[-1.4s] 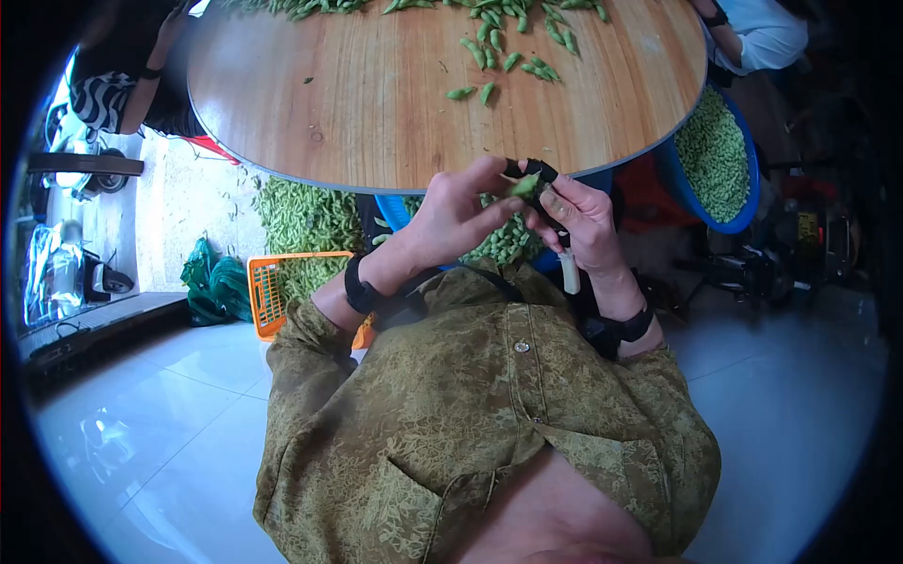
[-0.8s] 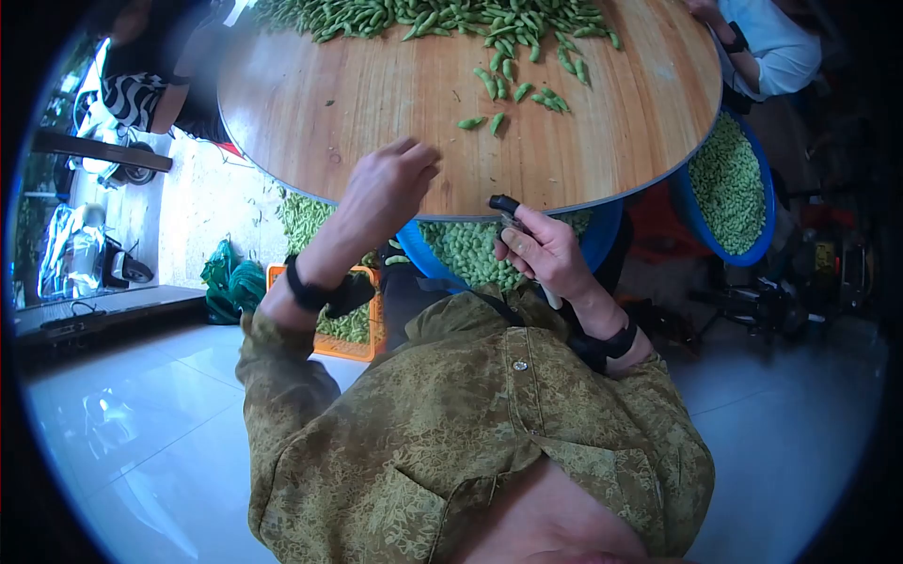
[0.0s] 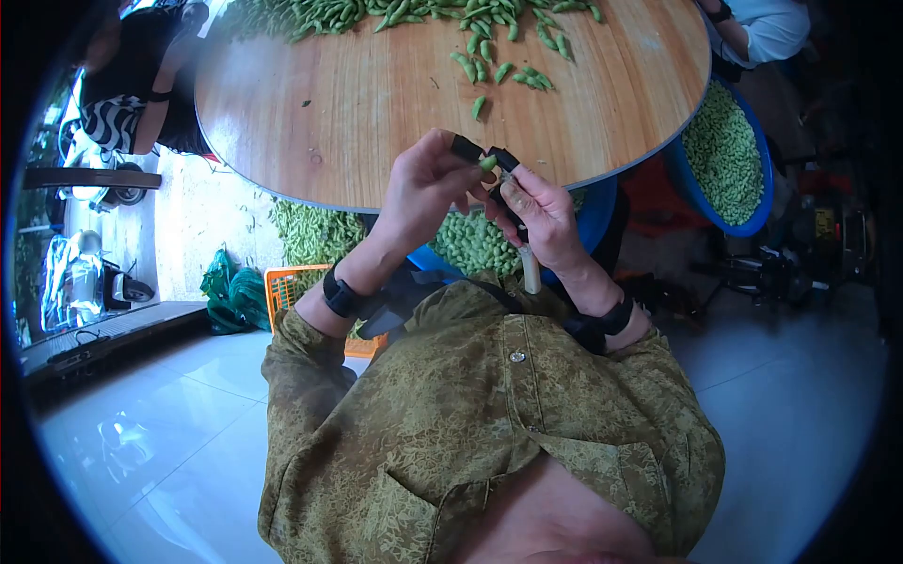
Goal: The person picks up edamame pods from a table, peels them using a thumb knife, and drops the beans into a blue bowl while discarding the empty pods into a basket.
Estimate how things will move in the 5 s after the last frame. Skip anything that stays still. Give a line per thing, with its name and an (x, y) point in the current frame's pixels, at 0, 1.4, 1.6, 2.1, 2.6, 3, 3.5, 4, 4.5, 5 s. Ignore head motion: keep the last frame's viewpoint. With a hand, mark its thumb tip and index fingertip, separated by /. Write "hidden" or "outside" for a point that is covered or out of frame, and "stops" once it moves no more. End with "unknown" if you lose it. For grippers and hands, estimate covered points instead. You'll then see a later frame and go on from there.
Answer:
white-handled thumb knife: (526, 254) (533, 207) (532, 208) (544, 254) (550, 240) (542, 244) (537, 245) (538, 212) (522, 225) (555, 244)
green edamame pod: (487, 164) (511, 190) (483, 209) (314, 157) stops
green edamame pod: (480, 107) (480, 107) (480, 107) (480, 107) (517, 158) (509, 163) (503, 172) (507, 192) hidden hidden
left hand: (476, 171)/(474, 156) (491, 195)/(494, 194) (475, 232)/(478, 221) (463, 137)/(451, 125) (509, 161)/(510, 163) (500, 169)/(500, 169) (490, 171)/(495, 173) (489, 191)/(485, 178) (453, 89)/(436, 90) (463, 80)/(440, 74)
right hand: (510, 181)/(487, 166) (504, 209)/(506, 174) (517, 214)/(512, 178) (519, 203)/(499, 182) (537, 170)/(515, 142) (529, 178)/(502, 157) (525, 184)/(499, 163) (509, 203)/(511, 180) (512, 231)/(503, 208) (546, 176)/(521, 152)

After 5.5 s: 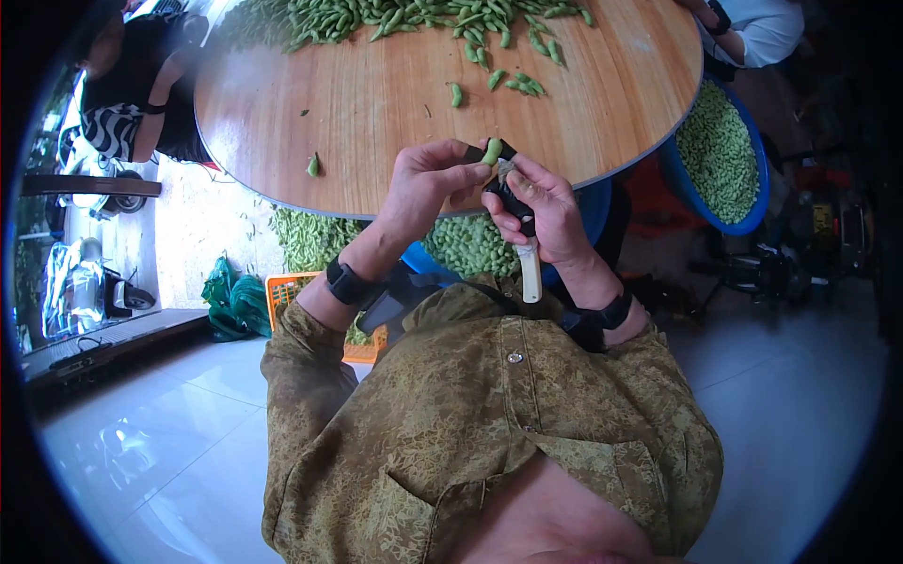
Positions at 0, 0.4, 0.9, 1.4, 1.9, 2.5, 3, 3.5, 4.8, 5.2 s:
white-handled thumb knife: (528, 251) (528, 253) (539, 258) (532, 258) (534, 252) (542, 251) (533, 248) (553, 255) (534, 255) (529, 250)
green edamame pod: (491, 151) (493, 163) (499, 165) (505, 159) (509, 178) (500, 194) (490, 188) (436, 215) hidden hidden
green edamame pod: (456, 94) (456, 94) (456, 94) (456, 94) (456, 94) (456, 94) (456, 94) (456, 94) (503, 171) (498, 170)
left hand: (481, 169)/(483, 165) (480, 178)/(480, 170) (488, 188)/(486, 175) (492, 170)/(488, 166) (494, 194)/(496, 187) (491, 208)/(490, 200) (498, 211)/(496, 200) (420, 227)/(422, 211) (489, 170)/(494, 175) (480, 165)/(486, 164)
right hand: (518, 170)/(489, 166) (511, 178)/(485, 166) (522, 174)/(499, 169) (525, 180)/(504, 175) (510, 190)/(509, 187) (513, 210)/(515, 201) (512, 207)/(510, 195) (521, 214)/(509, 207) (530, 181)/(499, 156) (517, 184)/(494, 159)

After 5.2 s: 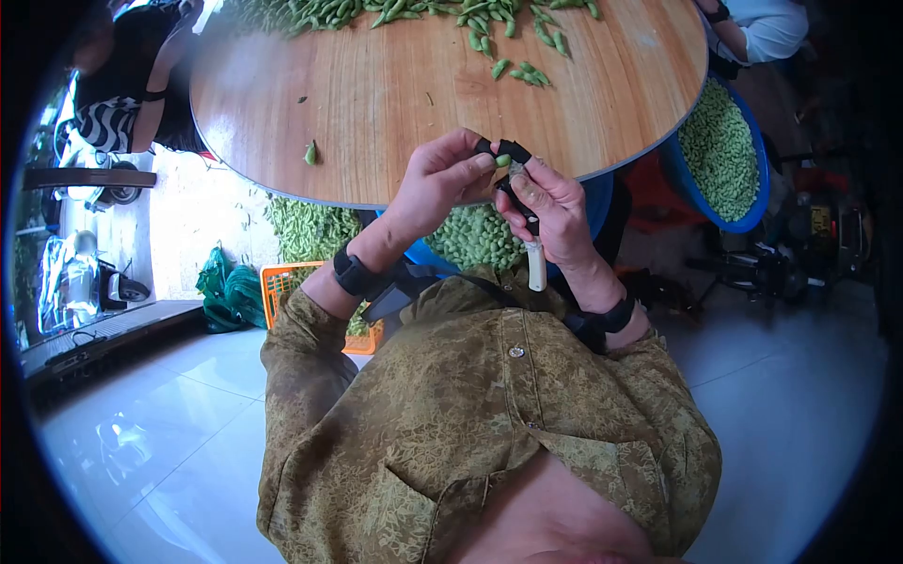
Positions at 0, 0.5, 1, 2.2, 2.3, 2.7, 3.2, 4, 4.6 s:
white-handled thumb knife: (533, 243) (549, 253) (549, 254) (532, 210) (526, 210) (529, 220) (552, 217) (555, 244) (538, 253)
green edamame pod: (502, 161) (506, 173) (505, 171) (504, 194) (502, 202) hidden hidden hidden hidden
left hand: (485, 154)/(490, 154) (494, 182)/(491, 162) (494, 173)/(497, 176) (499, 210)/(493, 183) (493, 211)/(492, 188) (383, 240)/(375, 238) (550, 85)/(535, 79) (476, 137)/(473, 116) (491, 180)/(498, 184)
right hand: (522, 175)/(499, 148) (532, 178)/(508, 172) (533, 187)/(510, 183) (513, 216)/(519, 205) (507, 216)/(518, 208) (512, 232)/(531, 219) (536, 228)/(547, 218) (548, 174)/(524, 169) (524, 187)/(496, 164)

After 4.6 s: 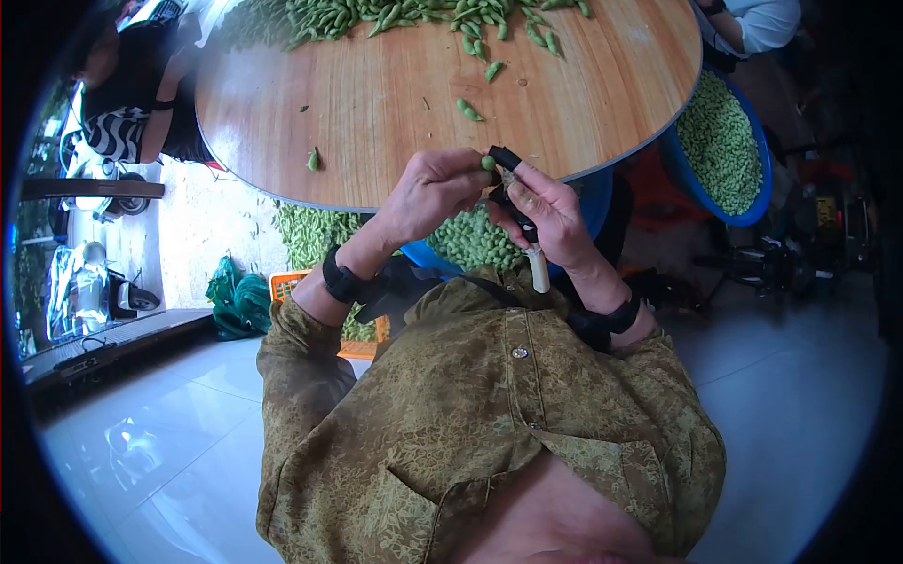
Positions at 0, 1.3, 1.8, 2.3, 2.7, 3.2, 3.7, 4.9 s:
white-handled thumb knife: (533, 248) (538, 253) (532, 204) (510, 232) (558, 257) (532, 249) stops
green edamame pod: (488, 162) (498, 184) (507, 195) hidden hidden hidden hidden hidden
green edamame pod: (468, 110) (468, 110) (468, 110) (468, 110) (460, 116) (495, 159) (493, 161) (500, 165)
left hand: (485, 178)/(492, 182) (487, 181)/(490, 175) (492, 192)/(491, 198) (470, 141)/(453, 135) (454, 124)/(450, 106) (486, 174)/(487, 170) (481, 173)/(482, 172) (488, 169)/(493, 173)
right hand: (516, 183)/(489, 162) (520, 197)/(494, 180) (510, 204)/(512, 182) (508, 236)/(510, 224) (530, 210)/(517, 192) (519, 172)/(492, 169) (517, 171)/(489, 160) (520, 178)/(500, 166)

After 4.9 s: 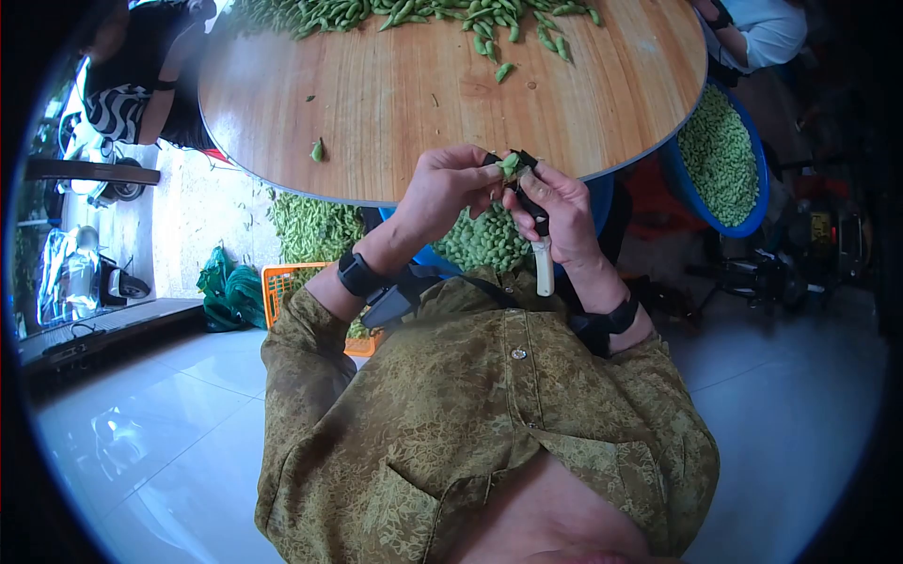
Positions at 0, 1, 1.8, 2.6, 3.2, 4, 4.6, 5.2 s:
white-handled thumb knife: (542, 245) (504, 226) (563, 225) (537, 239) (541, 228) (523, 221) (542, 224) (559, 228)
green edamame pod: (504, 72) (504, 72) (517, 92) (508, 159) (521, 174) hidden hidden hidden
left hand: (496, 169)/(501, 172) (379, 240)/(375, 241) (507, 98)/(505, 98) (497, 160)/(502, 159) (510, 177)/(513, 173) (489, 52)/(482, 48) (482, 105)/(477, 93) (520, 141)/(503, 128)
right hand: (529, 178)/(509, 165) (500, 232)/(510, 223) (569, 154)/(551, 134) (522, 177)/(502, 151) (518, 188)/(515, 167) (512, 232)/(518, 221) (543, 153)/(524, 147) (567, 155)/(548, 145)

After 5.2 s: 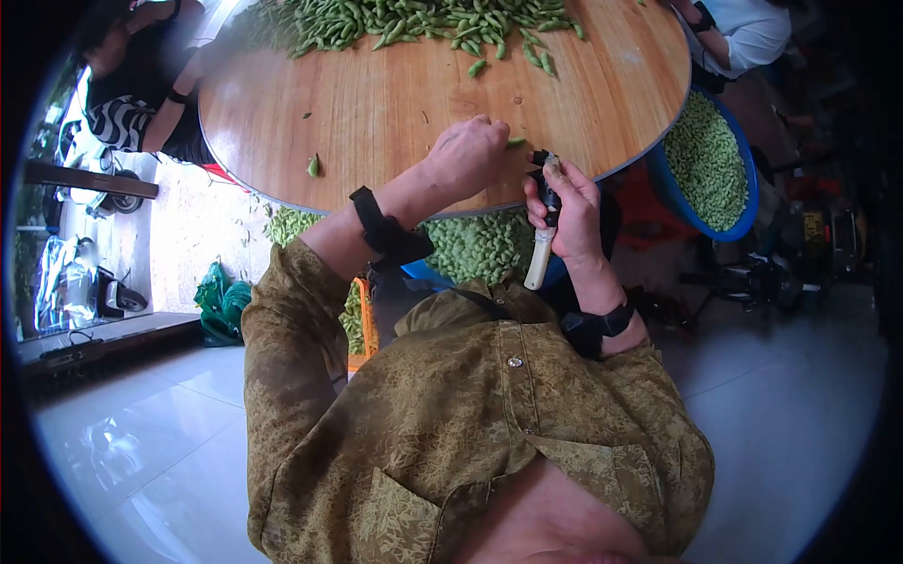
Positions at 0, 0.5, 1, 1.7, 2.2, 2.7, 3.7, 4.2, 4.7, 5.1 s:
white-handled thumb knife: (545, 235) (550, 238) (554, 245) (545, 257) (529, 264) (532, 265) (534, 264) (532, 263) (518, 218) (503, 219)
green edamame pod: (515, 142) (526, 153) (530, 156) (530, 167) (511, 170) (501, 175) (507, 176) (503, 180) (496, 217) hidden
left hand: (507, 154)/(490, 142) (512, 159)/(507, 146) (536, 174)/(522, 157) (517, 171)/(509, 164) (499, 181)/(500, 189) (490, 191)/(487, 198) (495, 191)/(485, 188) (491, 189)/(493, 204) (492, 225)/(483, 241) (481, 256)/(467, 267)
right hand: (551, 165)/(533, 156) (557, 168)/(544, 164) (565, 176)/(549, 167) (546, 186)/(527, 179) (529, 187)/(497, 172) (522, 193)/(490, 181) (527, 182)/(500, 173) (517, 199)/(501, 196) (507, 216)/(511, 203) (502, 230)/(506, 220)

